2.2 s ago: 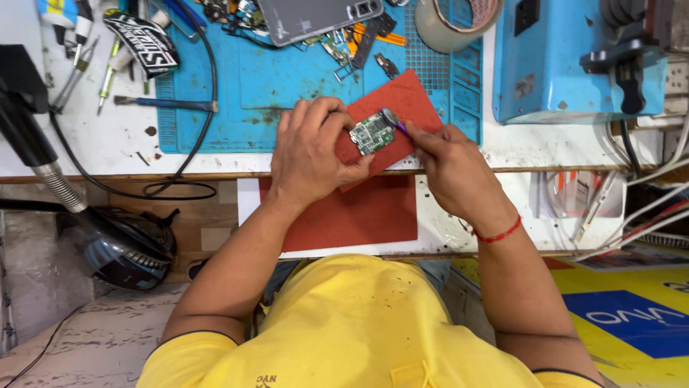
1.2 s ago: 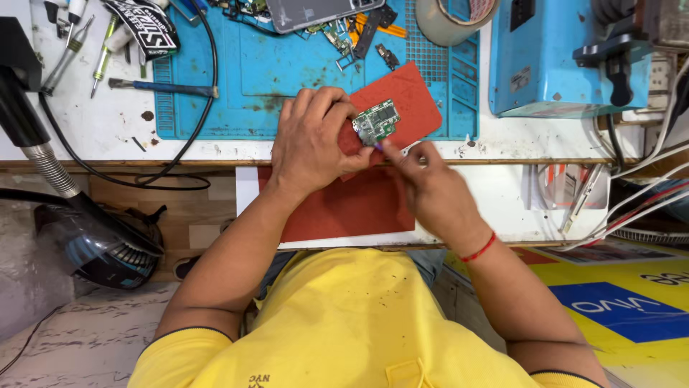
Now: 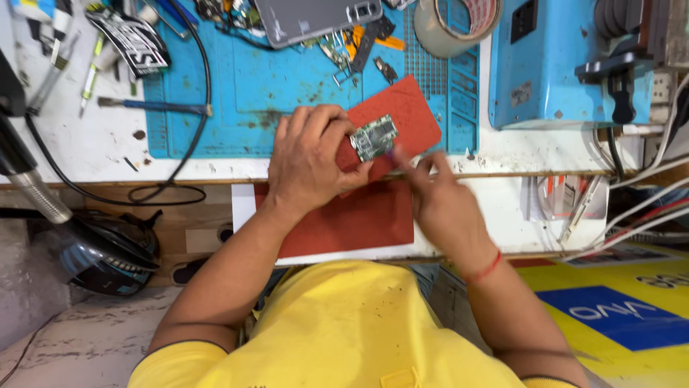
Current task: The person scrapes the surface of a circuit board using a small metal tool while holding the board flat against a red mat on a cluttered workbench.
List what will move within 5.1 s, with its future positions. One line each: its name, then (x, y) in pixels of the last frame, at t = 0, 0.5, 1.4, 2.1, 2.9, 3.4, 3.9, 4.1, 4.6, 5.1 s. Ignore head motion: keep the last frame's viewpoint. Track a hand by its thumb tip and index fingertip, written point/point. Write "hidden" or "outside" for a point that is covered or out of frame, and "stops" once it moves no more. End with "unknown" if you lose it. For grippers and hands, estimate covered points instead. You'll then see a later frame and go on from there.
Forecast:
small purple-handled brush tool: (390, 154) (395, 149) (394, 148) (390, 138) (388, 143) (382, 141) (379, 143) (367, 159) (379, 153) (398, 140)
left hand: (366, 166)/(352, 132) (366, 167)/(352, 133) (363, 164)/(347, 128) (363, 164)/(347, 130) outside outside/(409, 355) (369, 165)/(351, 118) (363, 165)/(356, 122) (363, 166)/(352, 130) (368, 165)/(350, 125)
right hand: (415, 189)/(398, 155) (411, 185)/(398, 148) (416, 172)/(398, 141) (409, 173)/(391, 141) (407, 176)/(393, 144) (402, 177)/(388, 144) (398, 175)/(386, 144) (392, 187)/(375, 151) (408, 192)/(384, 156) (416, 169)/(398, 133)

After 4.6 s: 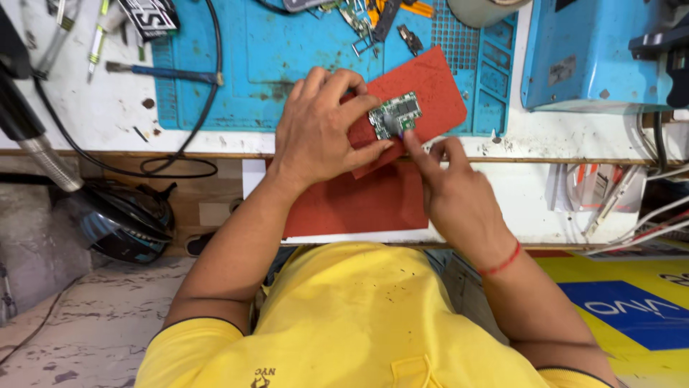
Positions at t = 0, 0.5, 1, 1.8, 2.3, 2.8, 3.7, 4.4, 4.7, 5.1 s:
small purple-handled brush tool: (402, 133) (424, 118) (403, 112) (394, 135) (403, 129) (406, 121) (398, 127) (389, 136) (397, 131) (415, 116)
left hand: (384, 145)/(375, 105) (390, 145)/(374, 100) (382, 146)/(367, 105) (381, 142)/(364, 92) (380, 146)/(364, 109) (381, 144)/(365, 107) (380, 143)/(363, 108) (383, 144)/(368, 92) (382, 144)/(367, 106) (381, 146)/(366, 112)
right hand: (431, 176)/(408, 135) (442, 151)/(425, 110) (423, 153)/(409, 117) (428, 165)/(400, 132) (422, 165)/(407, 128) (425, 159)/(408, 124) (433, 158)/(410, 127) (428, 165)/(395, 126) (426, 164)/(404, 125) (438, 158)/(419, 123)

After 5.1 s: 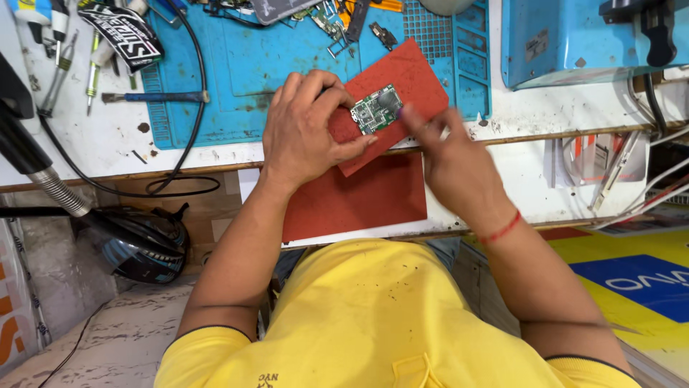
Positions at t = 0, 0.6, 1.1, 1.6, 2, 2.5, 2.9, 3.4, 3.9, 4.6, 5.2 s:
small purple-handled brush tool: (399, 109) (388, 109) (387, 96) (398, 108) (383, 131) (379, 139) (399, 97) (403, 93) (368, 115) (415, 105) (373, 143)
left hand: (368, 142)/(348, 110) (371, 140)/(350, 109) (370, 141)/(350, 111) (369, 141)/(350, 107) (367, 145)/(348, 111) (366, 142)/(346, 108) (367, 142)/(345, 110) (370, 142)/(347, 99) (366, 146)/(347, 95) (364, 145)/(347, 105) (362, 152)/(342, 116)
right hand: (428, 148)/(404, 115) (424, 147)/(397, 111) (421, 143)/(396, 104) (421, 152)/(403, 112) (411, 163)/(393, 134) (416, 164)/(387, 131) (424, 135)/(400, 100) (429, 131)/(404, 95) (395, 162)/(375, 119) (431, 148)/(406, 111) (406, 174)/(380, 145)

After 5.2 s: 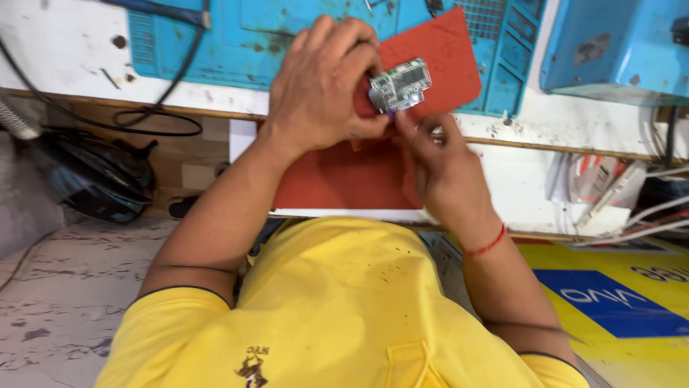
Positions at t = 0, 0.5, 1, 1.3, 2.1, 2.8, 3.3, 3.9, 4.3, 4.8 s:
small purple-handled brush tool: (392, 114) (397, 106) (399, 108) (403, 108) (413, 95) (412, 107) (419, 105) (437, 83) (405, 108) (417, 94)
left hand: (380, 121)/(368, 77) (380, 113)/(368, 70) (379, 115)/(366, 73) (379, 114)/(367, 71) (388, 108)/(378, 63) (388, 110)/(378, 63) (390, 111)/(375, 70) (388, 112)/(377, 74) stops
right hand: (420, 153)/(400, 118) (423, 148)/(401, 107) (417, 143)/(404, 106) (430, 146)/(415, 102) (436, 142)/(421, 98) (442, 145)/(420, 94) (441, 142)/(424, 95) (439, 144)/(429, 95) (427, 149)/(415, 106) (432, 137)/(423, 94)

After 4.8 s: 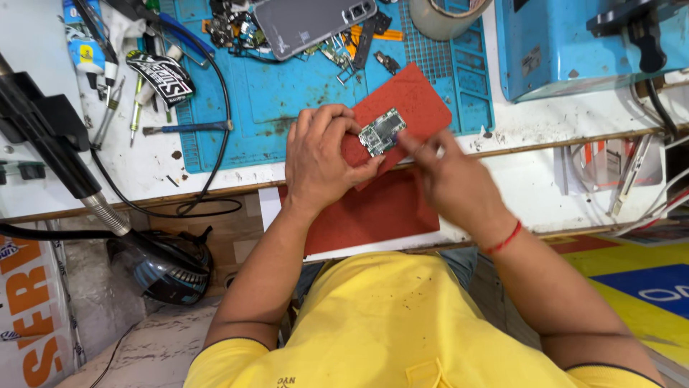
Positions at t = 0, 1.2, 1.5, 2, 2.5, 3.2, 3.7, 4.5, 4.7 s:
small purple-handled brush tool: (397, 136) (378, 147) (375, 149) (376, 150) (373, 151) (369, 138) (383, 151) (388, 134) (374, 147)
left hand: (375, 159)/(354, 133) (374, 159)/(348, 121) (371, 157)/(348, 122) (370, 157)/(348, 129) (367, 158)/(347, 131) (371, 158)/(341, 120) (369, 162)/(337, 120) (367, 155)/(344, 118) (362, 158)/(345, 126)
right hand: (421, 169)/(401, 135) (413, 166)/(382, 137) (400, 169)/(381, 140) (404, 169)/(384, 143) (409, 171)/(385, 145) (413, 174)/(379, 141) (409, 176)/(380, 143) (409, 163)/(388, 131) (406, 177)/(380, 140)

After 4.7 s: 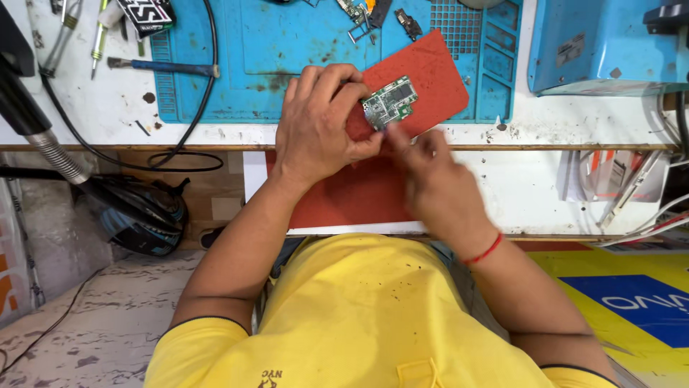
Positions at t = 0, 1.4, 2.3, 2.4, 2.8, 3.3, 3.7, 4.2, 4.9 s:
small green circuit board: (390, 102) (389, 106) (389, 109) (387, 110) (388, 115) (388, 124) (384, 126) (384, 121) (385, 118)
small purple-handled brush tool: (388, 126) (417, 93) (422, 124) (414, 99) (402, 128) (413, 114) (395, 115) (401, 122) (411, 119)
left hand: (373, 137)/(359, 98) (380, 138)/(365, 101) (378, 135)/(358, 101) (379, 140)/(360, 106) (383, 141)/(368, 102) (368, 145)/(367, 112) stops
right hand: (417, 162)/(396, 119) (436, 136)/(420, 98) (439, 144)/(418, 107) (434, 133)/(419, 98) (433, 150)/(413, 125) (446, 130)/(411, 106) (450, 136)/(411, 113) (442, 140)/(405, 118) (447, 145)/(412, 123)

